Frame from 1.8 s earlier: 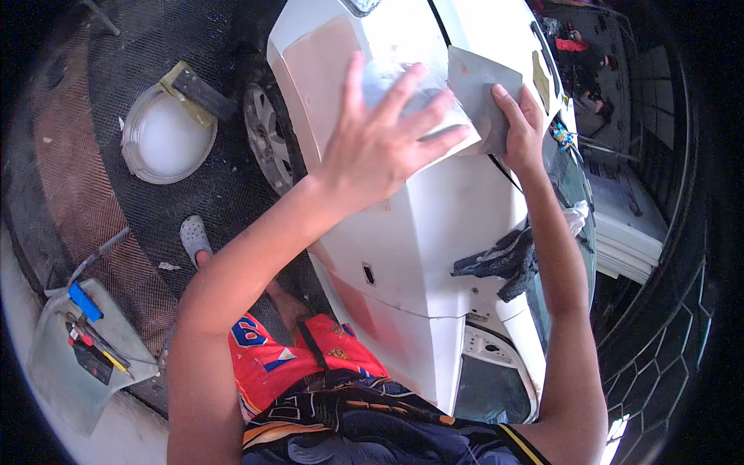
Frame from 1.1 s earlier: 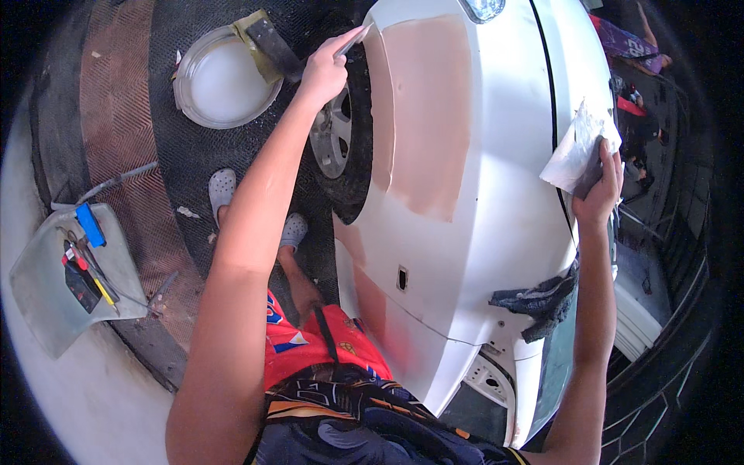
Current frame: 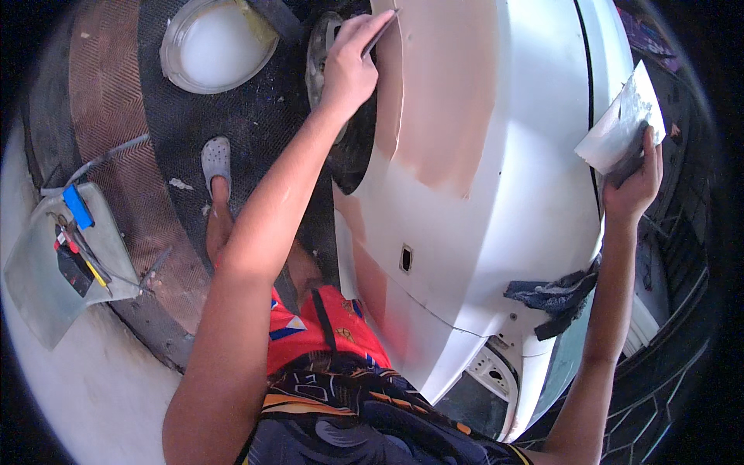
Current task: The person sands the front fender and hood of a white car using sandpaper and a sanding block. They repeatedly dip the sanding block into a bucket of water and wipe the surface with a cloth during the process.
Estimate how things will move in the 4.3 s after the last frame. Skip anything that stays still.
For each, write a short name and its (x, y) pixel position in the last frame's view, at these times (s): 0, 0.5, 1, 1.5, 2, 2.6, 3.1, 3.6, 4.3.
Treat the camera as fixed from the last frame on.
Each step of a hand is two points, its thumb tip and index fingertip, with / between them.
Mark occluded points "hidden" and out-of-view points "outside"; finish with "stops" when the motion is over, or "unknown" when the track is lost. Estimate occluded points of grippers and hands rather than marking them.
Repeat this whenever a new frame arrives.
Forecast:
metal putty spreader: (379, 33) (380, 149) (299, 150) (333, 247) (328, 174) (356, 176) (373, 151) (378, 64) (296, 98)
metal putty spreader: (622, 124) (629, 121) (601, 138) (403, 237) (633, 199) (631, 213) (632, 211) (631, 215) (449, 191)
left hand: (369, 44)/(389, 12) (382, 168)/(400, 147) (291, 182)/(297, 146) (330, 294)/(360, 285) (316, 167)/(318, 175) (351, 172)/(351, 181) (366, 144)/(366, 159) (370, 63)/(370, 71) (290, 83)/(268, 77)
right hand: (652, 133)/(641, 113) (655, 133)/(648, 114) (639, 132)/(620, 112) (415, 220)/(405, 203) (642, 178)/(631, 161) (636, 192)/(628, 168) (634, 190)/(629, 172) (634, 187)/(628, 174) (471, 179)/(457, 168)

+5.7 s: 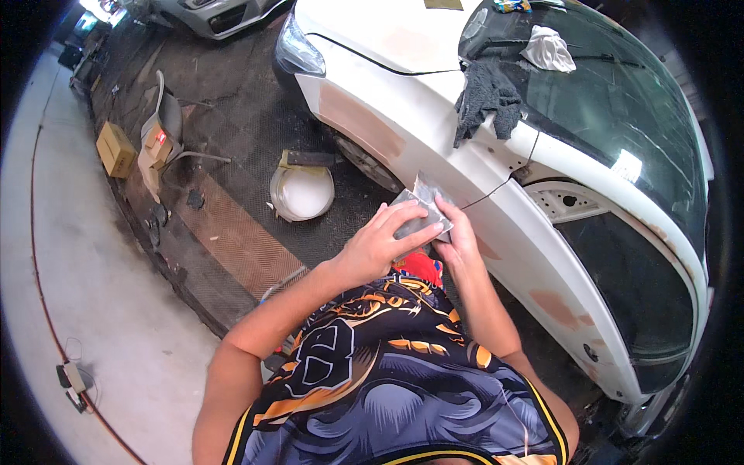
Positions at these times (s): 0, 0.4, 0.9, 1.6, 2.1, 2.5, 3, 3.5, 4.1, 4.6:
metal putty spreader: (416, 217) (379, 200) (399, 217) (362, 210) (531, 304) (545, 386) (542, 352) (524, 348) (518, 347) (519, 346)
metal putty spreader: (432, 200) (423, 219) (418, 218) (428, 251) (515, 343) (518, 406) (517, 367) (505, 364) stops
left hand: (398, 247)/(434, 226) (372, 224)/(407, 208) (374, 246)/(412, 228) (346, 204)/(356, 194) (528, 296)/(526, 295) (539, 322)/(551, 324) (577, 341)/(590, 348) (555, 322)/(573, 323) (554, 306)/(572, 302) (559, 326)/(578, 333)
right hand: (440, 195)/(434, 188) (443, 201)/(436, 194) (429, 208)/(424, 202) (440, 243)/(435, 231) (527, 340)/(521, 327) (529, 403)/(530, 395) (526, 369)/(532, 358) (512, 366)/(516, 356) stops

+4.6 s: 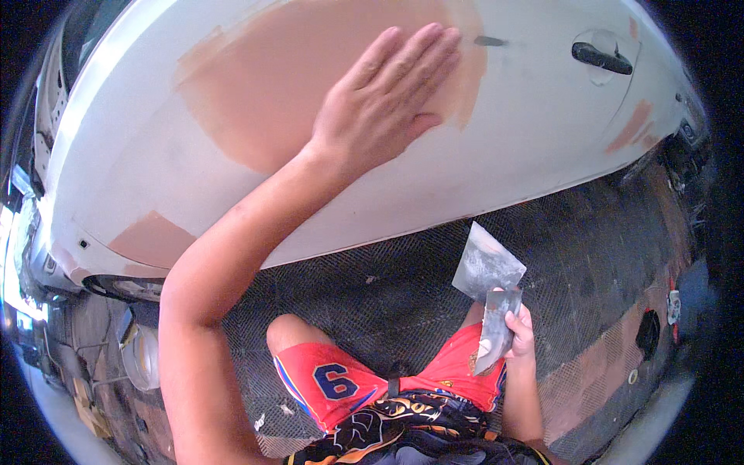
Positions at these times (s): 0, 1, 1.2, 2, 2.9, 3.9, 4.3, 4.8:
metal putty spreader: (487, 264) (391, 238) (418, 238) (364, 183) (325, 123) (403, 57) (407, 181) (404, 54)
metal putty spreader: (496, 329) (462, 199) (488, 129) (596, 106) (595, 98) (578, 86) (595, 113) (576, 84)
left hand: (435, 125)/(454, 54) (381, 273)/(416, 227) (409, 263)/(456, 215) (375, 199)/(398, 147) (340, 158)/(362, 85) (422, 105)/(451, 23) (425, 213)/(448, 149) (416, 111)/(453, 24)
right hand: (509, 313)/(497, 290) (469, 164)/(446, 158) (506, 95)/(486, 83) (599, 56)/(586, 47) (600, 62)/(587, 51) (586, 51)/(564, 45) (600, 64)/(586, 56) (583, 49)/(557, 42)

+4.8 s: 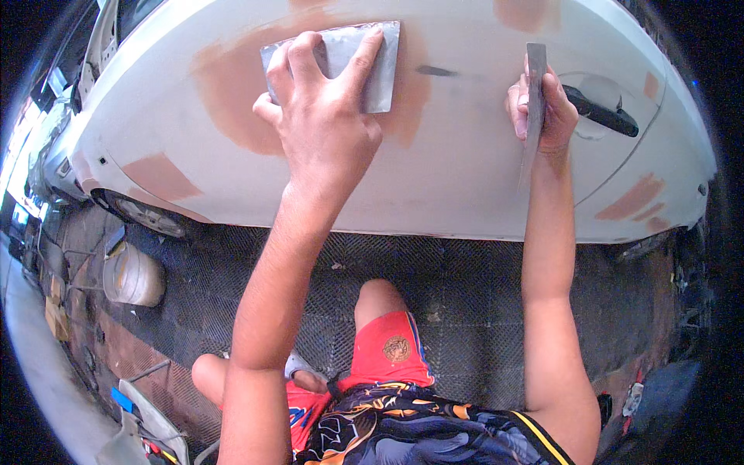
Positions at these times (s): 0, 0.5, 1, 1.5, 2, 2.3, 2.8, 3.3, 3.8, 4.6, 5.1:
metal putty spreader: (337, 66) (344, 151) (347, 77) (346, 119) (343, 140) (338, 64) (348, 184) (373, 249) (331, 70) (266, 77) (304, 174)
metal putty spreader: (532, 110) (550, 132) (536, 113) (542, 131) (537, 112) (528, 110) (543, 119) (416, 211) (533, 101) (533, 104) (545, 116)
left hand: (348, 112)/(380, 42) (363, 180)/(385, 129) (355, 119)/(387, 56) (363, 152)/(384, 97) (356, 169)/(379, 117) (349, 100)/(374, 40) (357, 209)/(377, 164) (352, 280)/(393, 253) (339, 116)/(367, 53) (268, 116)/(294, 53) (306, 202)/(326, 157)
right hand: (547, 74)/(519, 66) (563, 99)/(546, 86) (553, 80)/(520, 67) (557, 90)/(539, 80) (558, 82)/(522, 70) (545, 72)/(521, 67) (558, 85)/(534, 77) (434, 190)/(414, 183) (548, 61)/(520, 59) (544, 76)/(523, 69) (553, 80)/(534, 74)

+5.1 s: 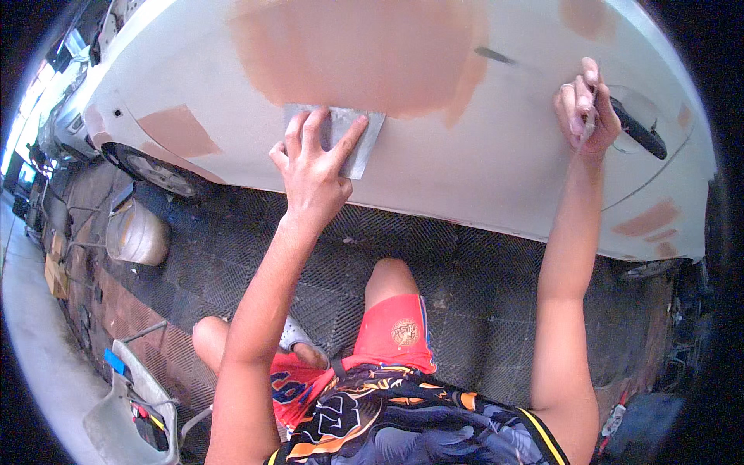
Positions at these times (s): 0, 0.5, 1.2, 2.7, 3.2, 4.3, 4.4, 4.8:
metal putty spreader: (335, 139) (391, 305) (375, 306) (411, 131) (602, 1) (609, 9) (616, 11) (592, 46)
metal putty spreader: (587, 120) (403, 258) (438, 261) (626, 163) (623, 155) (626, 165) stops
left hand: (333, 169)/(361, 125) (369, 327)/(407, 306) (354, 324)/(396, 305) (410, 159)/(410, 115) (590, 11)/(609, 5) (600, 14)/(615, 8) (613, 13)/(619, 5) (589, 34)/(600, 18)
right hand: (599, 87)/(582, 78) (409, 260)/(398, 252) (462, 255)/(450, 249) (653, 156)/(638, 130) (641, 143)/(631, 130) (639, 157)/(634, 138) (640, 158)/(635, 138) (637, 162)/(636, 144)

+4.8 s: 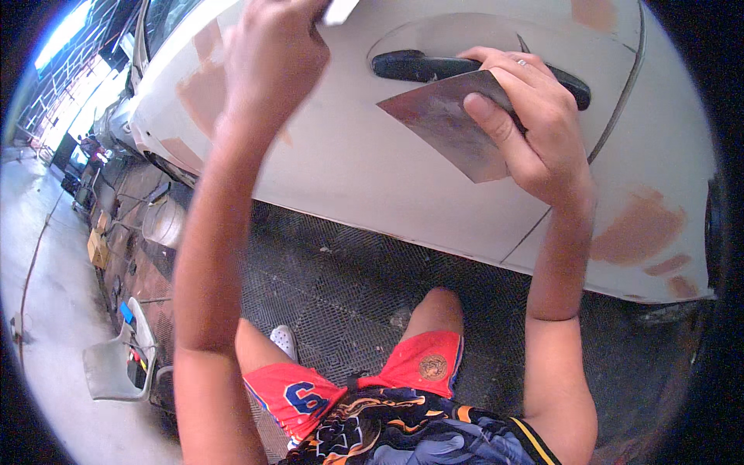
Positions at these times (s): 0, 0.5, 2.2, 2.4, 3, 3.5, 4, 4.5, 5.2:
metal putty spreader: (337, 10) outside (294, 13) (304, 64) (286, 3) (296, 81) (376, 337) (367, 305) (192, 29)
metal putty spreader: (453, 122) (449, 120) (456, 129) (449, 134) (456, 133) (461, 133) (406, 285) (412, 319) (524, 55)
left hand: (304, 10)/outside (251, 17)/outside (263, 19)/outside (290, 80)/(313, 36) (258, 21)/outside (279, 104)/(297, 58) (367, 353)/(389, 338) (355, 325)/(381, 311) (174, 53)/(197, 26)
right hand: (466, 104)/(479, 81) (465, 100)/(476, 78) (472, 107)/(485, 88) (469, 110)/(483, 90) (468, 109)/(482, 89) (475, 103)/(479, 84) (421, 285)/(409, 280) (426, 309)/(428, 296) (560, 25)/(536, 7)

